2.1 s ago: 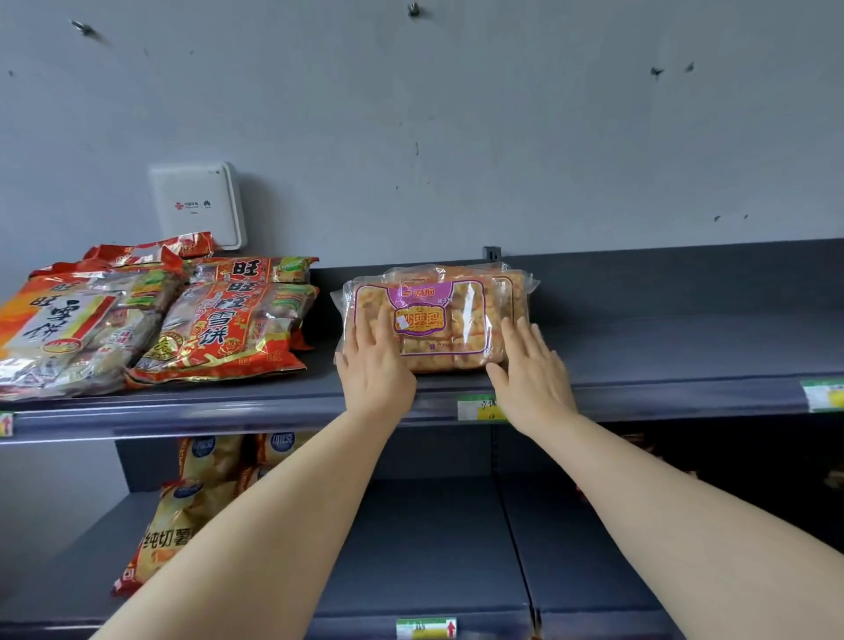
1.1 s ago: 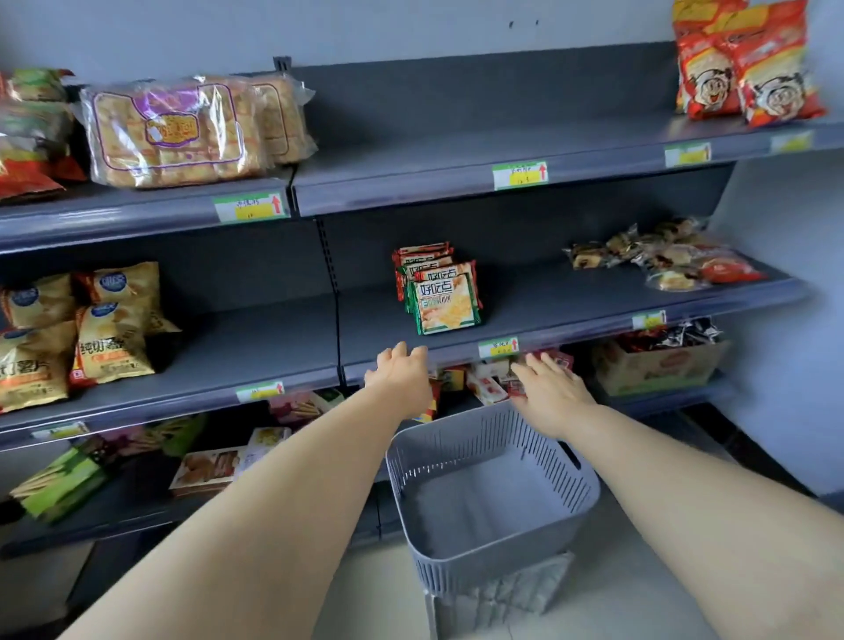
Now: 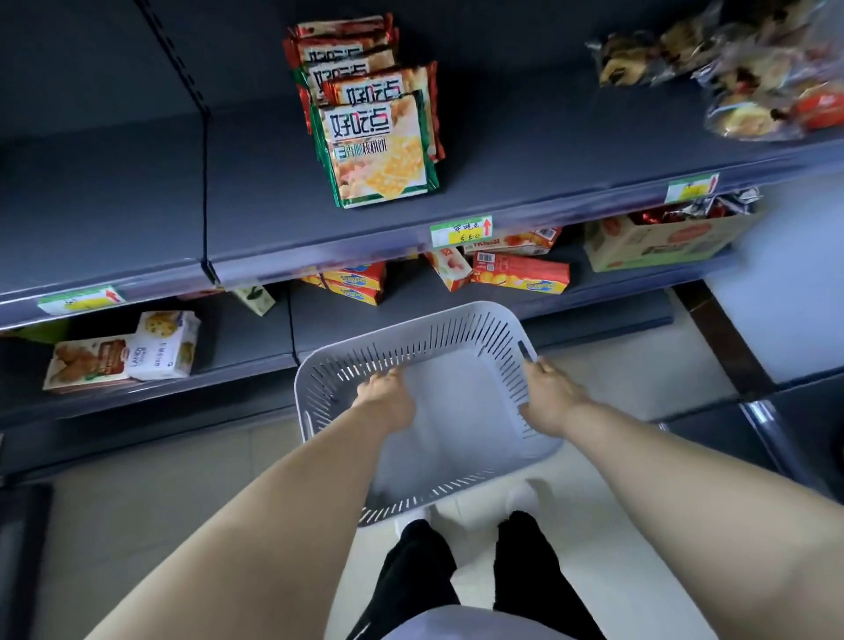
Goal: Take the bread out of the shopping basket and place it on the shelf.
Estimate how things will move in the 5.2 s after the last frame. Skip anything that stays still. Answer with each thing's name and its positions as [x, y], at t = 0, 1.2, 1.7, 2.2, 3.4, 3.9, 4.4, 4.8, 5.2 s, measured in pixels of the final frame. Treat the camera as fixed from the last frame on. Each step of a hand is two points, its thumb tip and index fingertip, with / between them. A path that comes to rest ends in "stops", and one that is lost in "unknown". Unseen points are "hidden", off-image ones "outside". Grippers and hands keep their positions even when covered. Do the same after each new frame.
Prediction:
gray slotted plastic basket: [433, 406] [384, 433] outside outside outside outside outside stops
left hand: [402, 399]/[396, 368] [371, 526]/[307, 533] outside outside outside outside unknown
right hand: [519, 401]/[527, 359] [497, 396]/[473, 388] outside outside unknown

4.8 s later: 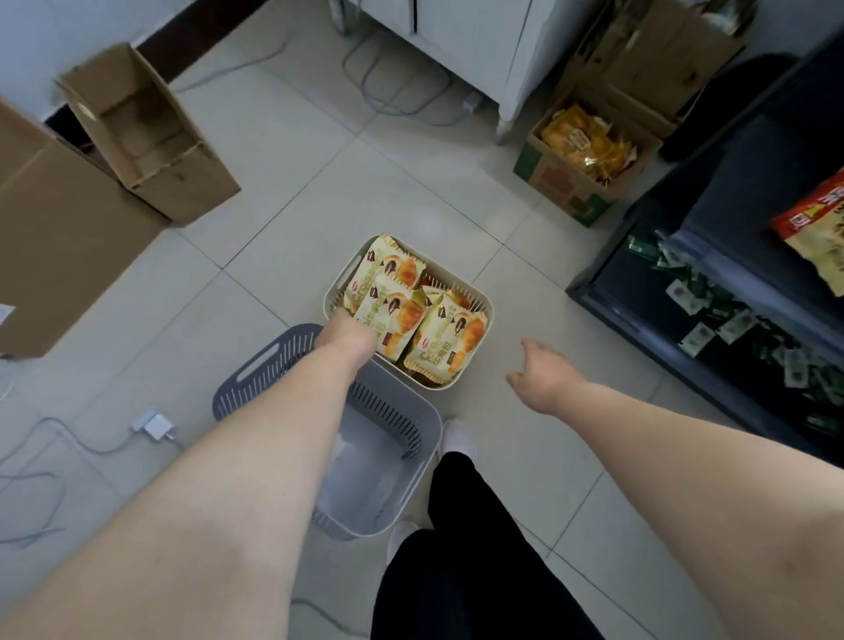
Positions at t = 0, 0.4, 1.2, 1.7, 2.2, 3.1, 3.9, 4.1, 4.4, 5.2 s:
cream plastic basket of snacks: [409, 313] [409, 313] [428, 314] [441, 310] [485, 301] [835, 482] outside outside outside outside
left hand: [361, 333]/[355, 318] [366, 284]/[349, 272] [378, 277]/[359, 281] [387, 269]/[372, 259] [424, 236]/[410, 216] outside/[786, 242] unknown
right hand: [508, 371]/[526, 345] [487, 337]/[499, 325] [484, 338]/[514, 318] [484, 329]/[526, 307] [561, 325]/[616, 303] outside unknown

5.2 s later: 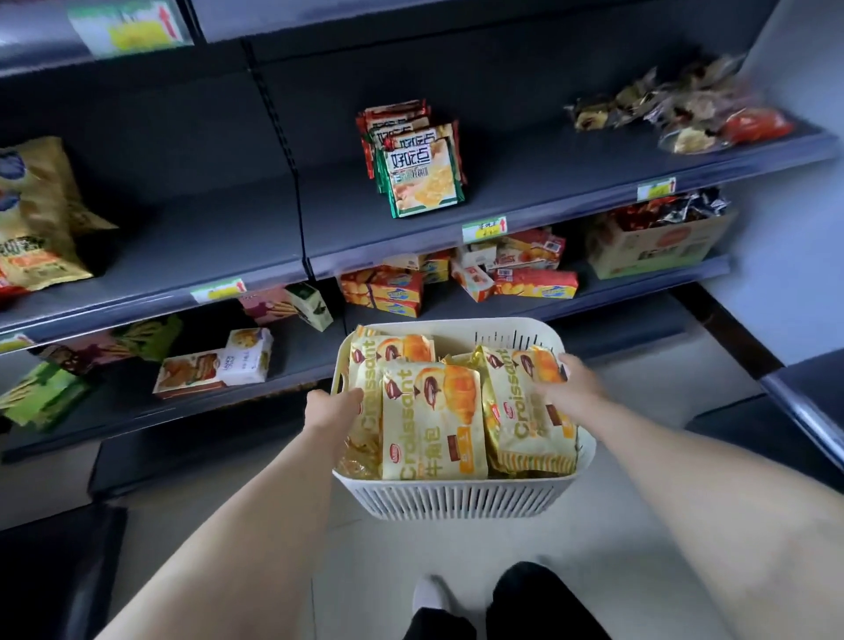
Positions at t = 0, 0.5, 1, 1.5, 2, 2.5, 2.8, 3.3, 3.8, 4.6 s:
cream plastic basket of snacks: [459, 416] [472, 373] [473, 380] stops
yellow croissant bag: [433, 421] [433, 421] [433, 421] [433, 421] [433, 421] [463, 406] [455, 391] [461, 351] [507, 316] [646, 153]
left hand: [359, 390]/[342, 398] [399, 357]/[368, 358] [419, 360]/[395, 360] [414, 362]/[401, 363] [436, 359]/[432, 367] [438, 357]/[435, 363] [446, 329]/[441, 332] [473, 282]/[469, 281] [488, 275]/[451, 289] [655, 143]/[634, 132]
right hand: [527, 379]/[554, 356] [534, 309]/[542, 300] [543, 330]/[539, 305] [542, 339]/[526, 314] [514, 329]/[502, 310] [532, 314]/[516, 302] [527, 305]/[512, 296] [491, 320]/[494, 283] [544, 293]/[558, 287] [753, 146]/[757, 105]

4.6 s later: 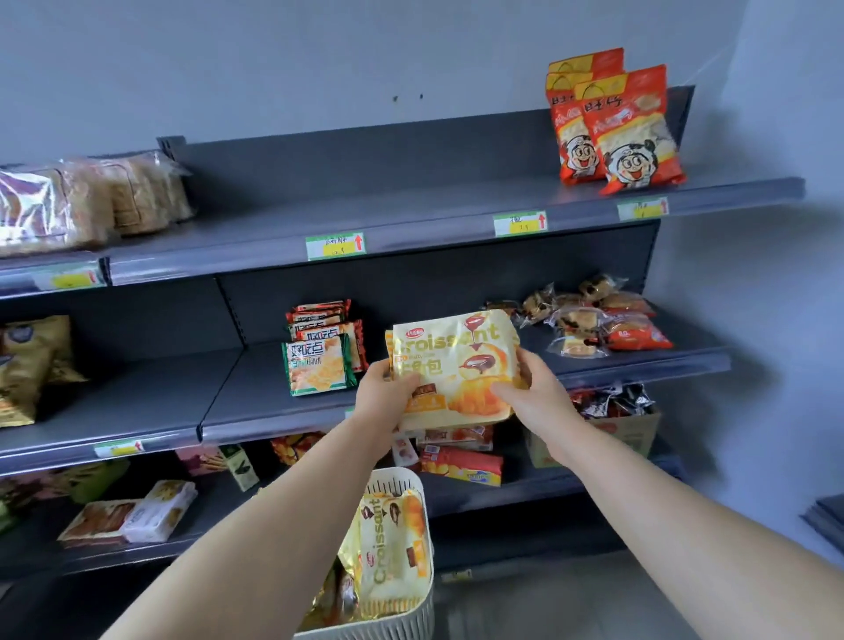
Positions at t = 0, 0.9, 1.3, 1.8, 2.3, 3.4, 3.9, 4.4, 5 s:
yellow croissant bag: [455, 369] [488, 159] [472, 159] [473, 161] [471, 157] [472, 140] stops
left hand: [414, 373]/[403, 361] [455, 168]/[441, 139] [449, 162]/[440, 143] [448, 154]/[439, 139] [452, 157]/[422, 149] [370, 250]/[372, 228] [326, 449]/[331, 445] [344, 523]/[339, 527] [365, 553]/[354, 556]
right hand: [490, 384]/[508, 347] [532, 168]/[542, 146] [505, 160]/[502, 151] [500, 160]/[503, 146] [496, 171]/[509, 138] [438, 274]/[440, 248] [426, 452]/[421, 427] [426, 490]/[418, 473] [438, 498]/[432, 480]

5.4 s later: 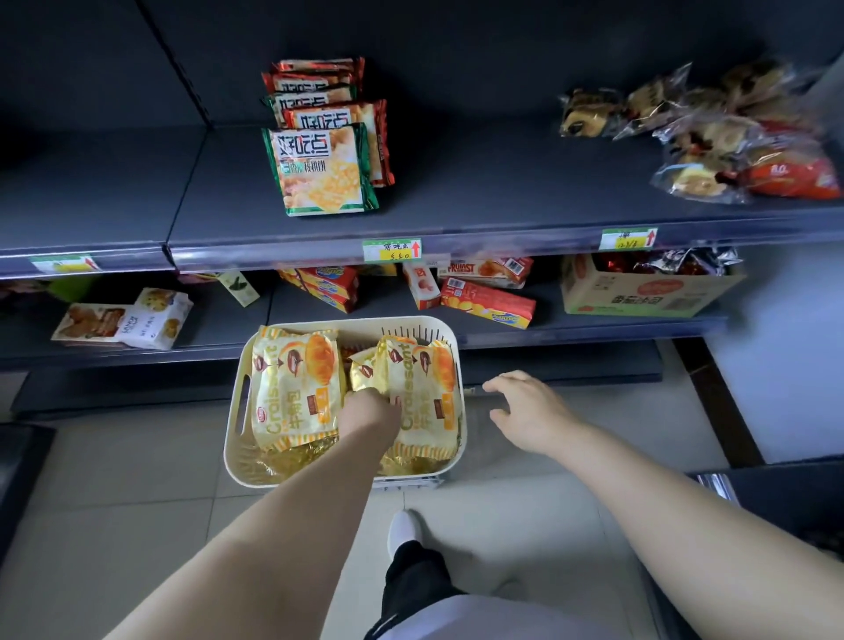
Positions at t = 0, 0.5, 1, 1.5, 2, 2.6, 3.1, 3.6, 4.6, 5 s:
yellow croissant bag: [417, 397] [427, 417] [487, 437] [535, 311] outside outside outside outside stops
left hand: [392, 402]/[389, 412] [383, 389]/[370, 397] [427, 369]/[419, 374] [474, 315]/[454, 298] outside outside outside outside [358, 309]/[331, 271] [318, 363]/[297, 344]
right hand: [491, 403]/[481, 377] [477, 422]/[479, 372] [510, 419]/[520, 398] [595, 302]/[607, 288] outside outside outside outside [506, 317]/[524, 265] [442, 380]/[445, 337]

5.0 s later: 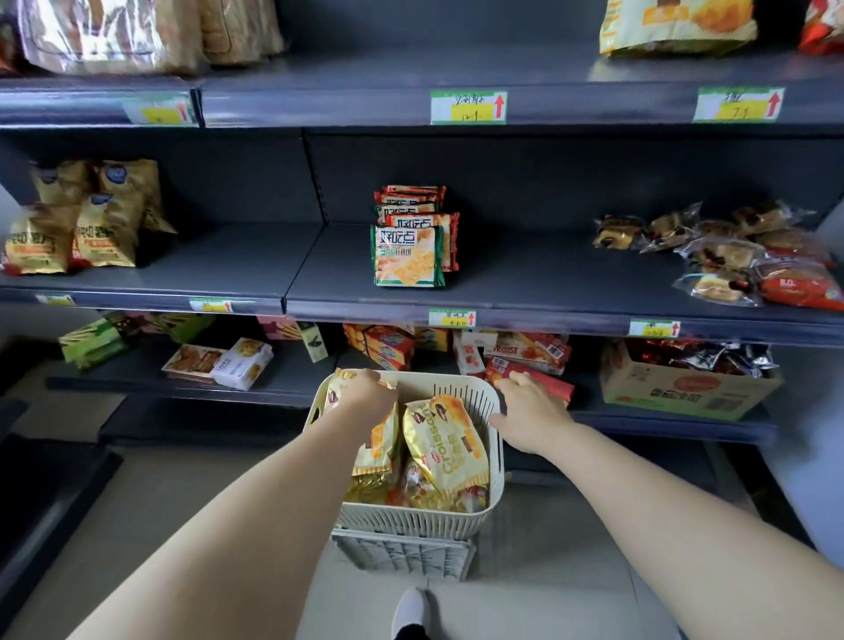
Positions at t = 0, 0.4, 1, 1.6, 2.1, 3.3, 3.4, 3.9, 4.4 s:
yellow croissant bag: [446, 443] [446, 443] [446, 443] [449, 434] [449, 437] [519, 413] [538, 402] [607, 295] [696, 40]
left hand: [391, 387]/[374, 374] [410, 401]/[404, 401] [409, 413]/[406, 408] [418, 399]/[418, 392] [414, 403]/[417, 407] [498, 339]/[482, 319] [493, 346]/[452, 334] [552, 283]/[533, 275] [594, 50]/[567, 36]
right hand: [488, 410]/[492, 379] [489, 406]/[494, 384] [500, 414]/[509, 396] [495, 414]/[501, 395] [498, 438]/[504, 418] [538, 396]/[574, 381] [567, 390]/[595, 387] [667, 284]/[684, 284] [795, 38]/[824, 8]

